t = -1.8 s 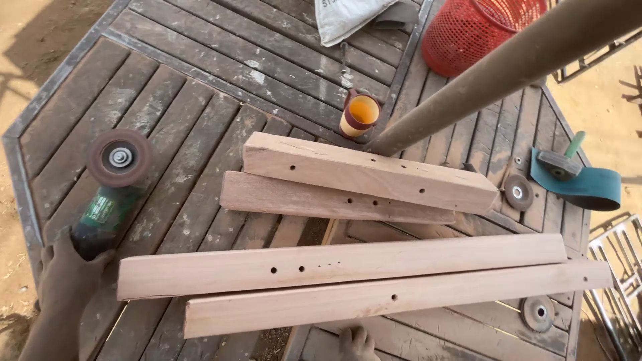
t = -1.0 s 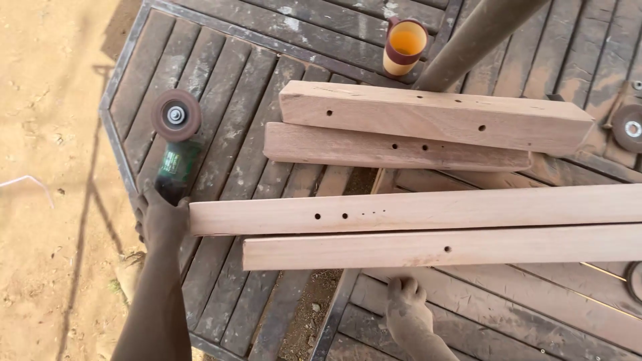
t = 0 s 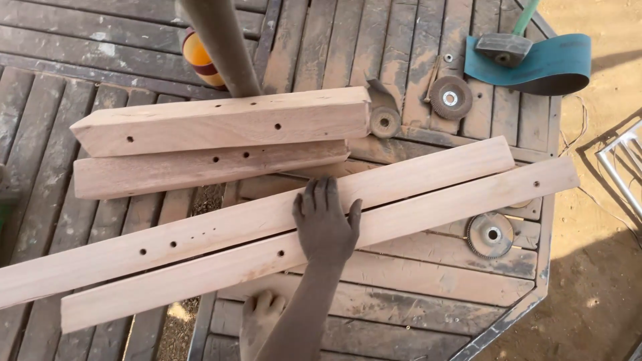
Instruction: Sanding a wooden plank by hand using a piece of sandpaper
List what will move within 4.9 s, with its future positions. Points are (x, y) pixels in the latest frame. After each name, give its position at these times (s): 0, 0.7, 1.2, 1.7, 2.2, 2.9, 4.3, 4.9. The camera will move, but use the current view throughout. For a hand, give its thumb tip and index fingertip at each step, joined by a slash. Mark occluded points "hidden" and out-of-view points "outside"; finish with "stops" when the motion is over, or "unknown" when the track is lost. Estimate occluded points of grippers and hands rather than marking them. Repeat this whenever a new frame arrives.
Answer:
long wooden plank: (326, 244) (326, 237) (334, 240) (336, 254) (353, 287) hidden hidden hidden
teal-backed sandpaper strip: (542, 65) (557, 57) outside (522, 245) (493, 345) outside outside outside
left hand: (359, 199)/(331, 179) (358, 206)/(345, 174) (365, 207)/(345, 184) (370, 264)/(377, 237) (366, 301)/(367, 265) outside outside outside
right hand: (285, 252)/(297, 263) (584, 58)/(562, 63) outside (560, 301)/(560, 288) outside/(563, 358) outside outside outside

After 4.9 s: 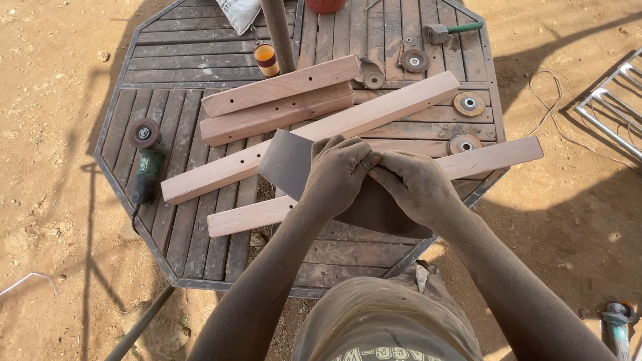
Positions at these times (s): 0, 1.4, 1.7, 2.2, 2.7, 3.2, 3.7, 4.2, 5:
teal-backed sandpaper strip: (351, 196) (372, 190) (311, 188) (383, 199) (386, 209) (306, 207) (307, 213) (312, 223) (390, 226)
left hand: (382, 153)/(368, 171) (384, 167)/(384, 164) (392, 161)/(384, 164) (386, 143)/(392, 160) (389, 162)/(400, 173) (377, 175)/(378, 182) (380, 175)/(378, 184) (380, 183)/(379, 189) (387, 182)/(385, 198)
right hand: (365, 168)/(381, 177) (400, 169)/(403, 169) (400, 171)/(405, 170) (388, 161)/(396, 165) (388, 182)/(400, 181) (380, 190)/(391, 183) (388, 182)/(397, 187) (386, 187)/(390, 185) (387, 195)/(397, 200)

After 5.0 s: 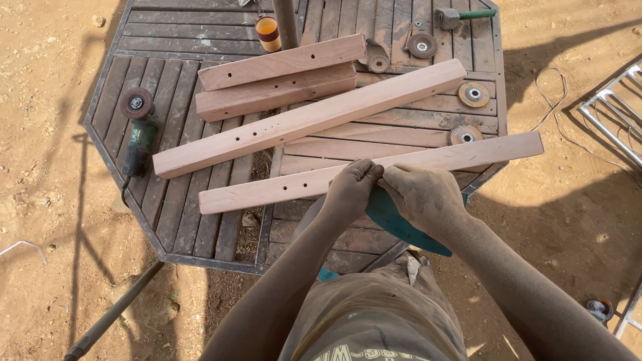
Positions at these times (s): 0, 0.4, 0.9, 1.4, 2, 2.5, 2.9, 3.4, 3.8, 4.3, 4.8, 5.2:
teal-backed sandpaper strip: (381, 211) (379, 219) (376, 177) (288, 204) (364, 204) (368, 197) (302, 202) (376, 212) (399, 216) (393, 230) (387, 224) (407, 245)
left hand: (382, 165)/(379, 182) (395, 176)/(397, 190) (385, 129)/(373, 144) (380, 159)/(376, 165) (375, 154)/(373, 163) (392, 164)/(389, 168) (385, 190)/(387, 194) (395, 170)/(398, 175) (423, 184)/(416, 192) (411, 177)/(397, 195) (395, 170)/(394, 194) (421, 191)/(427, 201)
right hand: (381, 179)/(390, 184) (388, 195)/(394, 197) (386, 135)/(392, 156) (384, 161)/(393, 164) (378, 230)/(375, 145) (419, 196)/(412, 193) (392, 201)/(412, 193) (413, 197)/(422, 156) (423, 196)/(427, 186) (405, 191)/(404, 187) (395, 193)/(405, 197) (421, 209)/(424, 204)

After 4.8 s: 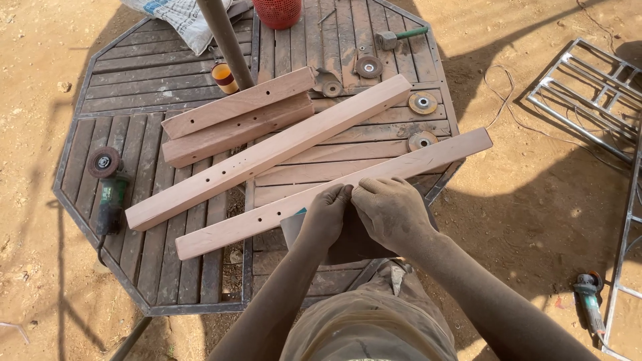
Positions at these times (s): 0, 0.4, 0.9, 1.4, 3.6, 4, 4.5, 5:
teal-backed sandpaper strip: (351, 236) (372, 253) (400, 273) (480, 281) outside outside outside outside
left hand: (351, 184)/(355, 206) (378, 199)/(385, 208) (405, 241)/(407, 248) (487, 266)/(481, 270) outside outside outside outside
right hand: (352, 206)/(362, 207) (378, 216)/(380, 211) (421, 237)/(427, 243) (529, 260)/(529, 253) unknown

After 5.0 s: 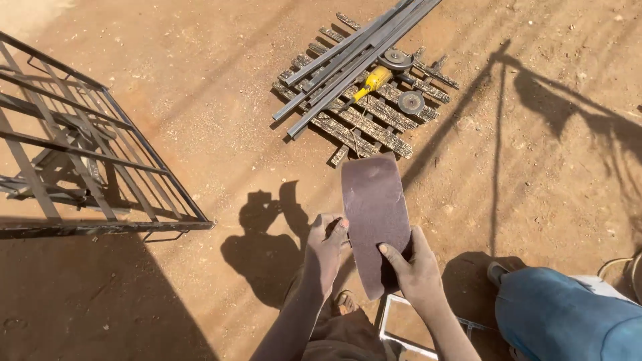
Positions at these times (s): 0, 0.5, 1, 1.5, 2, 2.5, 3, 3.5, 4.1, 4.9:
teal-backed sandpaper strip: (376, 221) (531, 117) (502, 68) (452, 39) (430, 31) (415, 31) (410, 37) (411, 34) (412, 35) outside
left hand: (343, 217)/(334, 208) (380, 96)/(377, 104) (384, 65)/(383, 71) (367, 83)/(360, 84) (375, 87)/(367, 90) (374, 87)/(366, 91) (371, 91)/(366, 95) (372, 94)/(365, 97) (373, 95)/(365, 97) (386, 31)/(388, 38)
right hand: (384, 240)/(397, 235) (531, 122)/(545, 120) (503, 60)/(507, 60) (457, 34)/(458, 35) (428, 24)/(428, 25) (411, 23)/(409, 25) (404, 29)/(404, 31) (406, 27)/(409, 28) (406, 29)/(406, 31) outside

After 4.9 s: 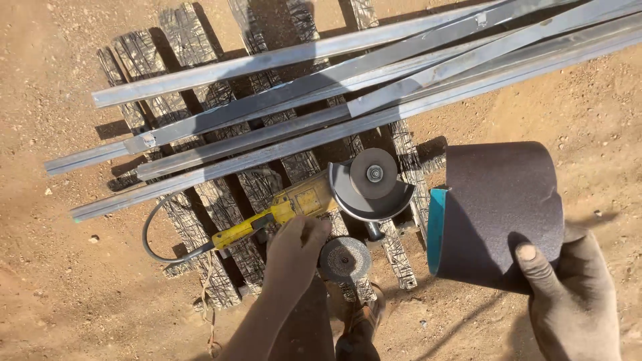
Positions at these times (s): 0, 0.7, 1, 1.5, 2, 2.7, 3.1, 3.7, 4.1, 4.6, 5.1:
teal-backed sandpaper strip: (497, 216) outside outside outside outside outside outside outside outside outside outside

